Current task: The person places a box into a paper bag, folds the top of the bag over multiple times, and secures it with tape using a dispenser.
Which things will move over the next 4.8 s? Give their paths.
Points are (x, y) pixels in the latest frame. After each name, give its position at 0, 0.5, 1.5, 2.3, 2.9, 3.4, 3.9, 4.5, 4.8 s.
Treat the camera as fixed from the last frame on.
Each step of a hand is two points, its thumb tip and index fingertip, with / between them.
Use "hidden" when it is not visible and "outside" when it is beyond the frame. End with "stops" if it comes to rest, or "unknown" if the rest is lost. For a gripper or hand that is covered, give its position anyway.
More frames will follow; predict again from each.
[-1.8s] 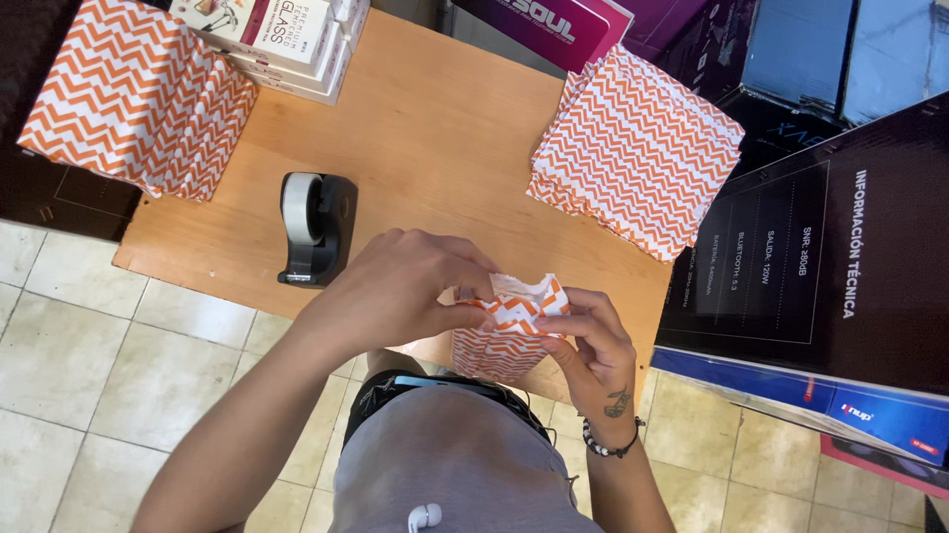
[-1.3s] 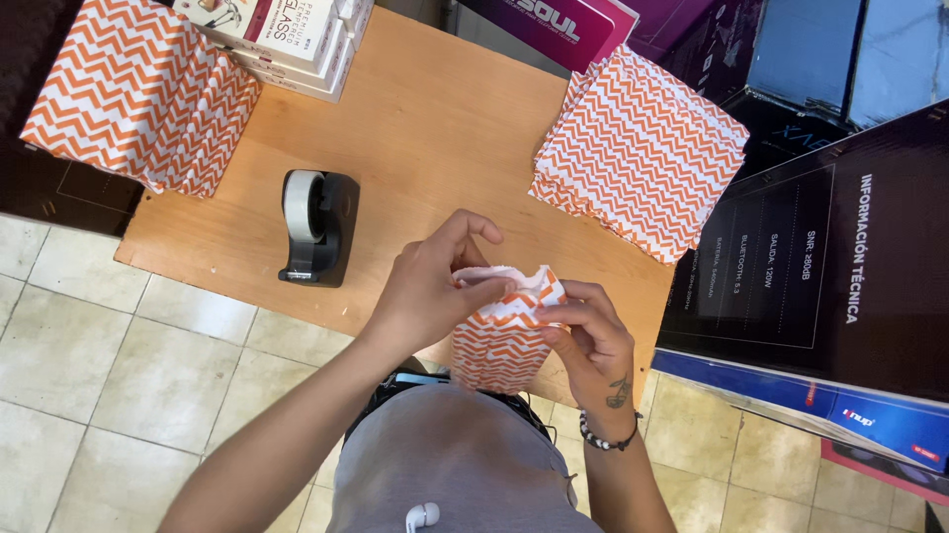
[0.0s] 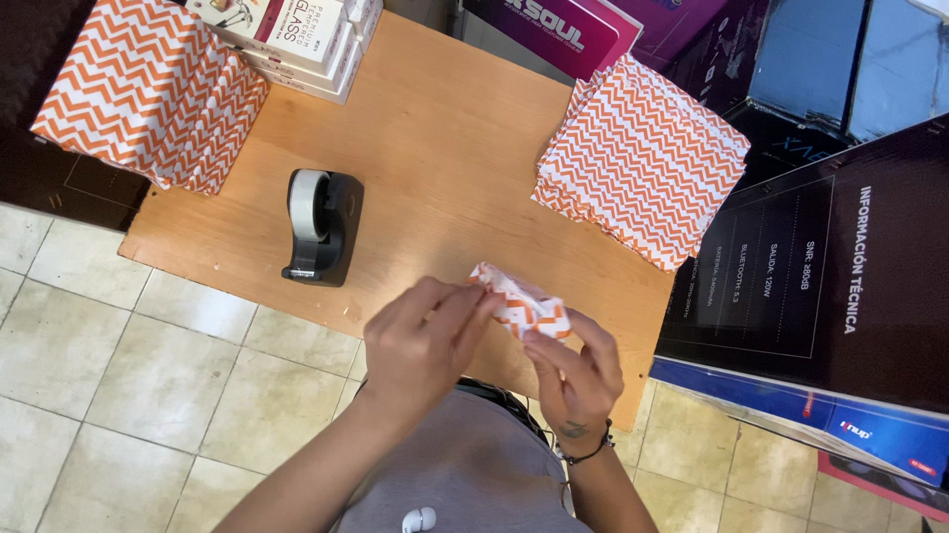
box wrapped in orange and white chevron paper bag: (519, 303) (517, 319) (448, 331) (372, 351) (378, 356) (381, 341) (405, 319) (409, 329) (386, 339)
left hand: (491, 289)/(478, 294) (485, 331)/(492, 308) (419, 341)/(412, 339) (304, 267)/(312, 266) (311, 287)/(307, 284) (298, 303)/(287, 307) (363, 315)/(343, 282) (390, 329)/(339, 287) (364, 354)/(367, 329)
right hand: (534, 343)/(527, 337) (551, 339)/(549, 330) (485, 355)/(501, 337) (405, 367)/(420, 354) (411, 368)/(426, 358) (402, 373)/(417, 362) (390, 359)/(382, 374) (416, 375)/(417, 389) (418, 377)/(433, 378)

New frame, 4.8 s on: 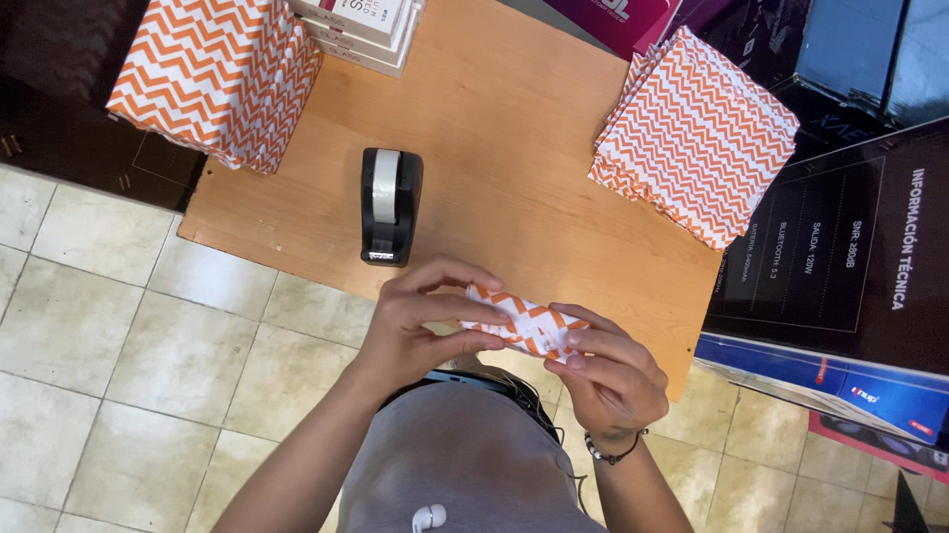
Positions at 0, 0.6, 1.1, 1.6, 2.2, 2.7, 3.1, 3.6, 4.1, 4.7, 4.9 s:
box wrapped in orange and white chevron paper bag: (522, 324) (524, 308) (523, 311) (520, 313) (510, 306) (529, 293) (549, 289) (526, 342) (523, 358) (519, 296) (525, 294)
left hand: (503, 338)/(507, 315) (384, 250)/(380, 248) (383, 267)/(384, 272) (388, 271)/(385, 266) (395, 305)/(386, 303) (512, 320)/(512, 333) (521, 336)/(484, 343) (520, 354)/(534, 321) (498, 307)/(518, 281) (451, 278)/(443, 226) (503, 306)/(446, 222)
right hand: (551, 360)/(572, 361) (558, 332)/(601, 310) (559, 330)/(600, 310) (555, 330)/(592, 312) (535, 334)/(603, 306) (526, 329)/(560, 337) (533, 340)/(544, 356) (524, 355)/(600, 280) (548, 340)/(603, 255) (571, 333)/(600, 298) (578, 325)/(602, 292)

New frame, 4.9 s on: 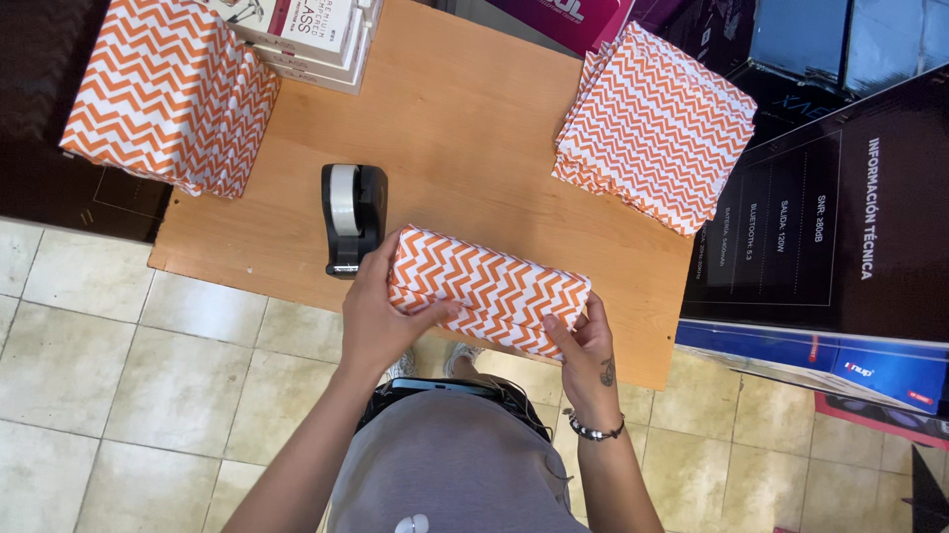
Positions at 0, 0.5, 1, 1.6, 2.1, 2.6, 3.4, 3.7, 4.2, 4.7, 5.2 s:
box wrapped in orange and white chevron paper bag: (488, 292) (490, 283) (499, 296) (495, 309) (485, 305) (460, 299) (514, 332) (509, 330) (513, 329) (498, 317) (505, 325)
left hand: (461, 305)/(401, 227) (450, 300)/(389, 217) (500, 334)/(492, 242) (494, 323)/(485, 298) (487, 304)/(484, 297) (498, 323)/(498, 326) (517, 329)/(510, 324) (538, 350)/(507, 325) (535, 335)/(512, 319) (534, 329)/(512, 321) (530, 334)/(503, 316)
right hand: (546, 319)/(569, 284) (542, 313)/(572, 275) (505, 322)/(551, 253) (520, 310)/(520, 286) (522, 317)/(541, 301) (533, 319)/(536, 319) (536, 343)/(548, 328) (540, 331)/(555, 334) (564, 327)/(591, 311) (543, 330)/(556, 326) (551, 331)/(555, 332)

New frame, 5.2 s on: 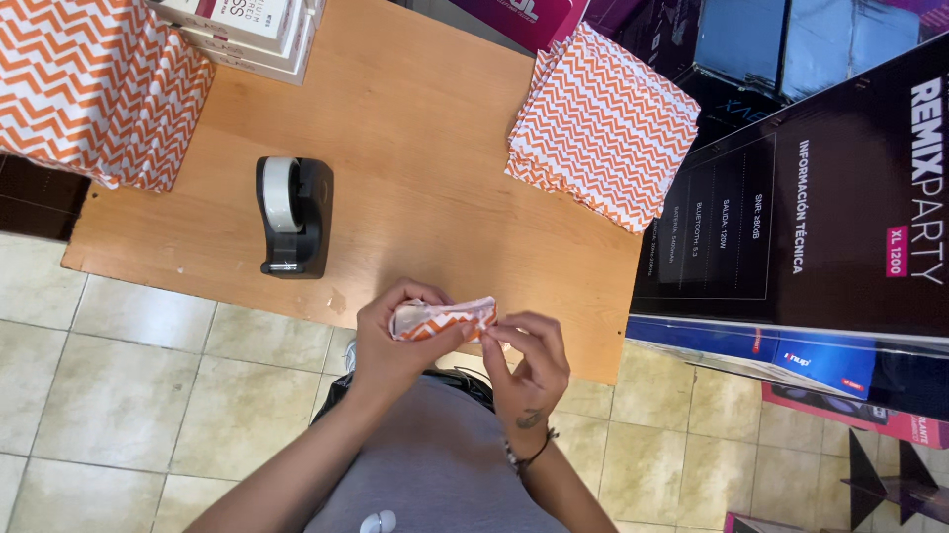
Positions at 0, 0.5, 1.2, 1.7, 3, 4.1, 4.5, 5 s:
box wrapped in orange and white chevron paper bag: (443, 321) (438, 318) (462, 307) (436, 306) (423, 344) (412, 328) (390, 306) (387, 305)
left hand: (469, 330)/(442, 312) (466, 338)/(441, 308) (434, 295)/(414, 259) (393, 283)/(396, 282) (408, 345)/(405, 319) (383, 324)/(402, 312) (352, 307)/(362, 307) (284, 253)/(283, 253)
right hand: (491, 327)/(495, 328) (465, 364)/(473, 339) (485, 337)/(490, 323) (460, 343)/(454, 335) (465, 344)/(476, 320) (454, 337)/(469, 320) (426, 325)/(439, 310) (417, 321)/(424, 310)

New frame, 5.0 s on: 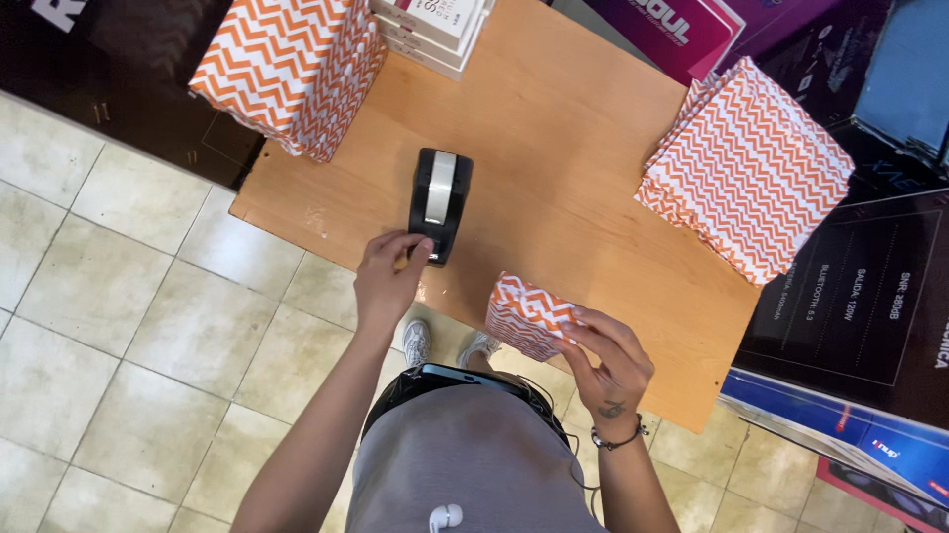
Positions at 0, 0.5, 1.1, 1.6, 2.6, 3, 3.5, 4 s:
box wrapped in orange and white chevron paper bag: (529, 315) (529, 316) (529, 322) (526, 317) (542, 317) (545, 343) (555, 346) (558, 337)
left hand: (426, 242)/(419, 239) (425, 246)/(425, 246) (433, 262)/(420, 262) (472, 309)/(461, 296) (523, 312)/(465, 287) (537, 354)/(540, 339) (498, 348)/(515, 295) (432, 243)/(422, 238)
right hand: (556, 337)/(566, 329) (556, 339)/(569, 331) (557, 344)/(569, 336) (547, 344)/(555, 339) (563, 357)/(566, 361) (568, 374)/(580, 367) (584, 369)/(598, 362) (577, 371)/(590, 368)

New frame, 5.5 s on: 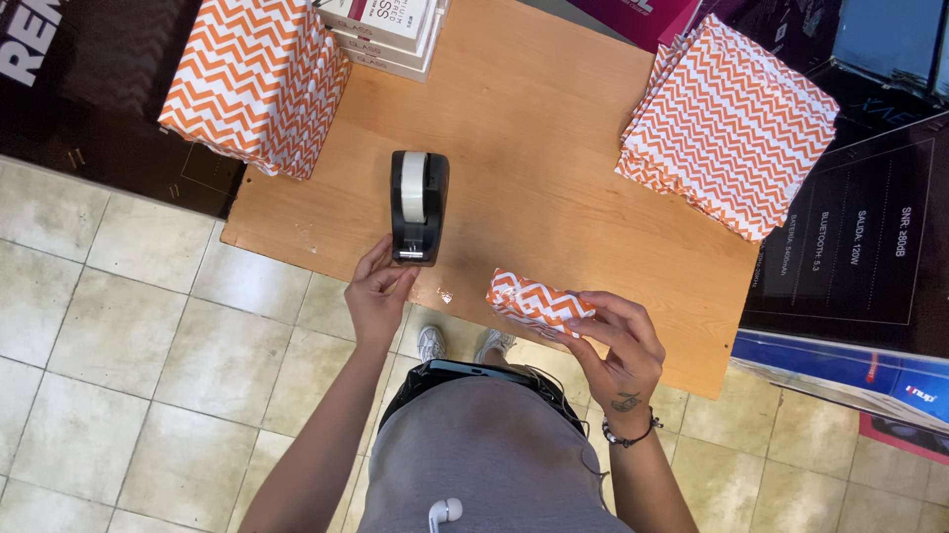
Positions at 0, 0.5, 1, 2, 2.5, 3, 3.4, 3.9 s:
box wrapped in orange and white chevron paper bag: (537, 303) (549, 283) (586, 271) (640, 320) (677, 256) (515, 263) (332, 111) (225, 59)
left hand: (415, 268)/(409, 262) (521, 317)/(524, 321) (564, 303)/(563, 330) (662, 341)/(672, 310) (607, 278)/(562, 225) (440, 290)/(437, 256) (304, 207)/(225, 161) (265, 152)/(176, 133)
right hand: (560, 330)/(571, 324) (562, 315)/(569, 319) (575, 316)/(574, 324) (644, 347)/(663, 329) (654, 332)/(657, 324) (610, 225)/(591, 203) (433, 64)/(430, 43) outside

